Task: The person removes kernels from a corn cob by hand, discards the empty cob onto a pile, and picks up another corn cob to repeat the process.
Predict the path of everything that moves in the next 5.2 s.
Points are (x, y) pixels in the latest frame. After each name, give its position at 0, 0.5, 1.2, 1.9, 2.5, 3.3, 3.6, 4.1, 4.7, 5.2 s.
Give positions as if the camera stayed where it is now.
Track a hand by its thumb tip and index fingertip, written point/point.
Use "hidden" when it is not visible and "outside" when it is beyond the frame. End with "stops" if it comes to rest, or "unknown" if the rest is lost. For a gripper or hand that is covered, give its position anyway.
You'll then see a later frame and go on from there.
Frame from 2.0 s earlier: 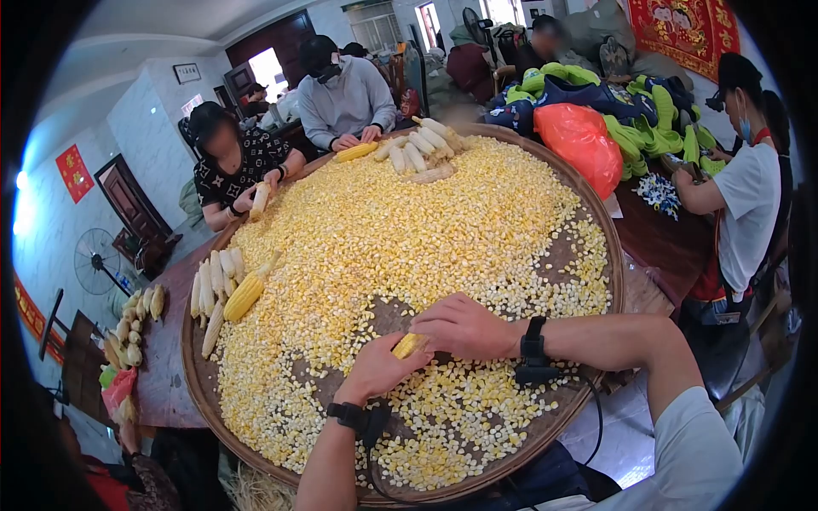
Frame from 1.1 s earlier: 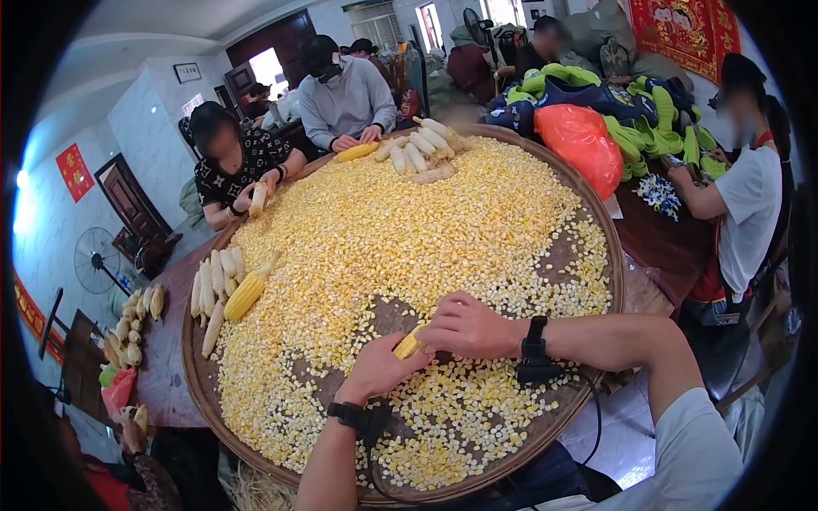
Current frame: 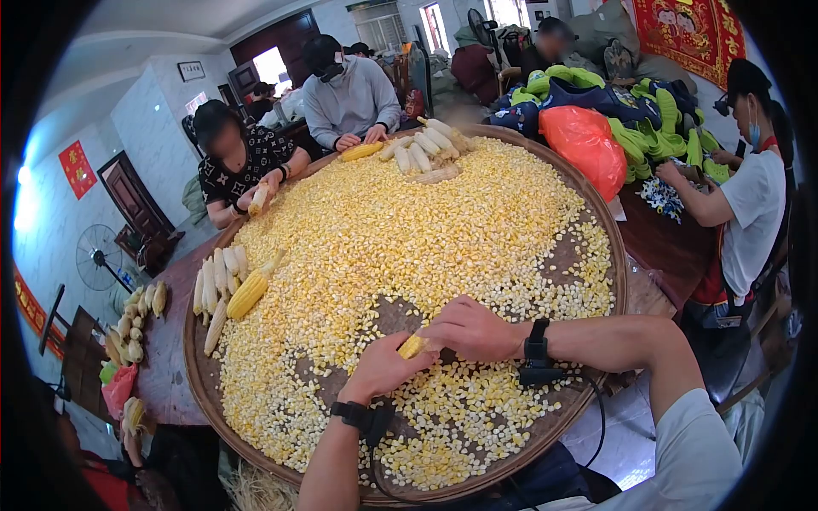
right hand: (440, 344)/(419, 333) (435, 352)/(418, 337) (434, 351)/(419, 331) (443, 332)/(424, 318) (438, 347)/(417, 331) (437, 346)/(417, 334) (440, 345)/(418, 334) (444, 333)/(424, 320) stops

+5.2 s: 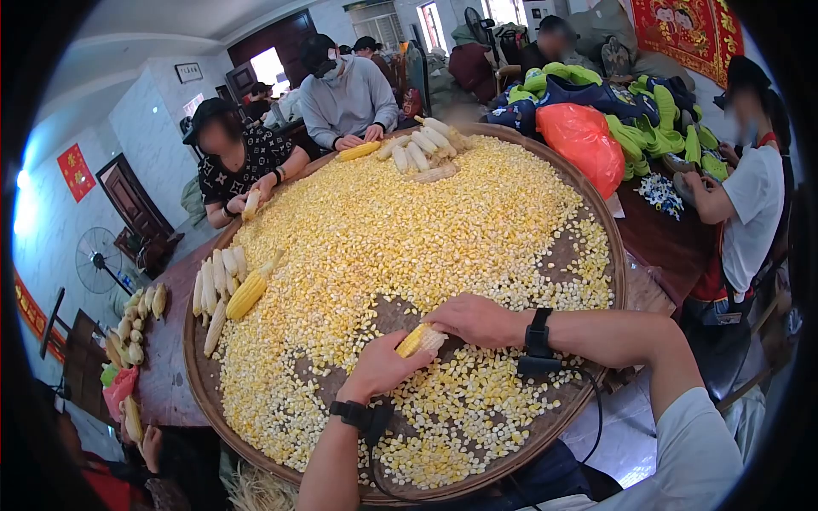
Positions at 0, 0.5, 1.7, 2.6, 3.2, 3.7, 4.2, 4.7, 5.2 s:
right hand: (438, 332)/(428, 321) (444, 333)/(420, 322) (445, 335)/(419, 324) (443, 335)/(416, 322) (437, 334)/(415, 316) (441, 334)/(415, 321) (443, 338)/(416, 326) (439, 345)/(414, 334) (438, 352)/(417, 322)

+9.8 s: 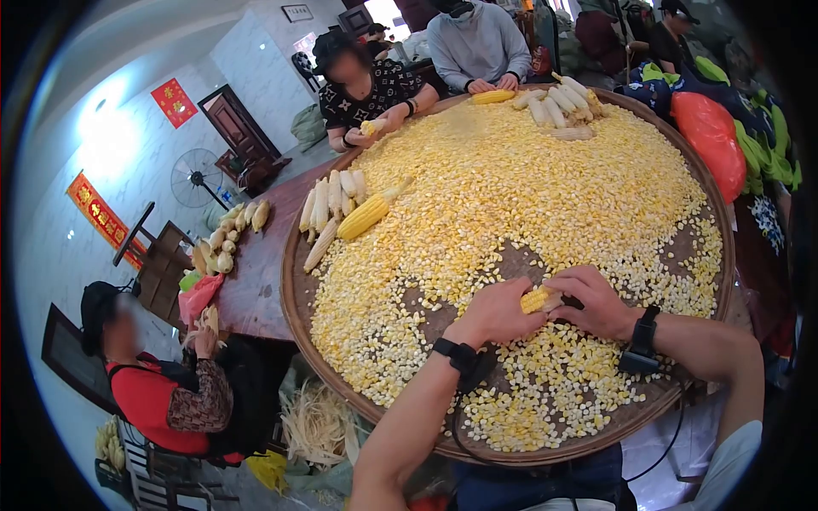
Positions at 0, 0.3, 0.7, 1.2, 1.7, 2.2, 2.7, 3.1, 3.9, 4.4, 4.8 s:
partly shelled corn cob: (537, 300) (535, 298) (535, 301) (537, 303) (537, 303) (524, 290) (495, 252) stops
left hand: (545, 316)/(525, 297) (546, 314)/(525, 295) (547, 318)/(527, 296) (547, 319)/(526, 298) (545, 318)/(529, 294) (532, 301)/(511, 284) (509, 262)/(491, 259) stops
right hand: (555, 318)/(547, 285) (554, 316)/(548, 282) (552, 315)/(550, 285) (551, 318)/(549, 290) (551, 319)/(543, 286) (558, 301)/(550, 276) (575, 208)/(571, 195) (608, 252)/(608, 242) (592, 187)/(583, 188) (592, 150)/(588, 145) (636, 255)/(627, 248)

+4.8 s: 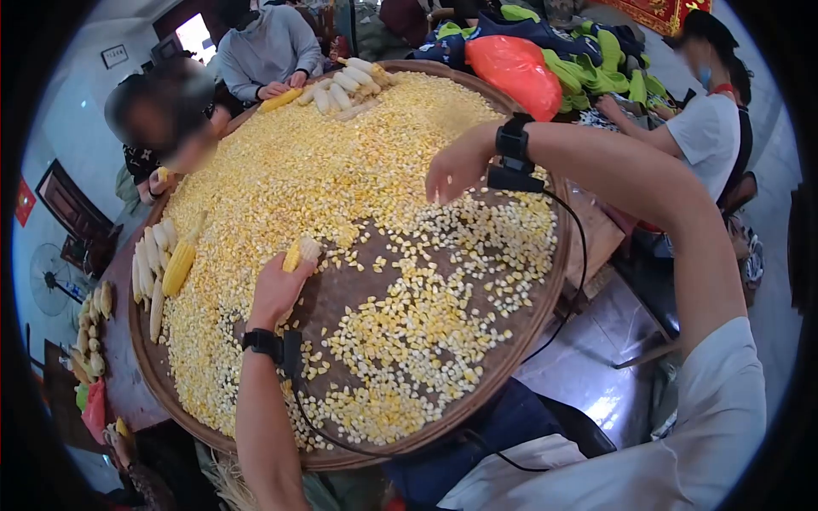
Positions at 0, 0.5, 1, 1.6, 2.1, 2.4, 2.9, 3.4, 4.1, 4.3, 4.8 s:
partly shelled corn cob: (298, 255) (271, 257) (283, 257) (288, 261) (286, 257) (261, 259) (220, 256) (209, 257) (307, 281) (325, 290) (328, 293)
left hand: (308, 263)/(296, 267) (288, 259)/(258, 258) (293, 261)/(269, 253) (293, 268)/(271, 258) (296, 263)/(269, 256) (272, 265)/(248, 260) (242, 260)/(202, 247) (228, 264)/(192, 252) (324, 287)/(296, 287) (341, 300)/(319, 282) (345, 300)/(324, 281)
right hand: (439, 204)/(431, 201) (451, 323)/(444, 316) (453, 369)/(455, 367) (399, 428)/(395, 428) (350, 422)/(318, 424) (301, 376)/(286, 371) (223, 370)/(226, 369) (160, 306)/(164, 310) (316, 263)/(315, 259) (339, 295)/(326, 269) (341, 286)/(337, 277)

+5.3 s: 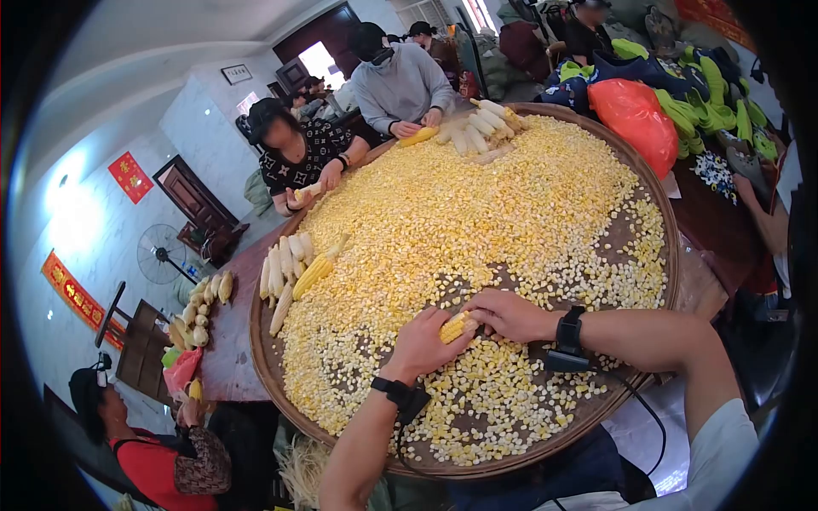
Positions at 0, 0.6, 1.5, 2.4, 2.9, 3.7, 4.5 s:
partly shelled corn cob: (455, 328) (442, 338) (438, 337) (438, 338) (452, 342) hidden hidden
full yellow corn cob: (313, 275) (313, 275) (316, 272) (314, 268) (390, 295) (451, 318) (452, 323)
pale corn stalk stub: (337, 248) (337, 248) (336, 248) (368, 249) (405, 250) (473, 303) (345, 270)
left hand: (471, 335)/(453, 318) (446, 313)/(430, 308) (325, 266)/(310, 252) (321, 282)/(306, 256) (407, 304)/(381, 270) (472, 327)/(450, 294) (473, 324)/(462, 297)
right hand: (471, 315)/(466, 314) (469, 321)/(468, 316) (471, 320)/(465, 317) (471, 321)/(465, 316) (464, 301)/(453, 282) (490, 309)/(494, 301) (349, 271)/(342, 250)

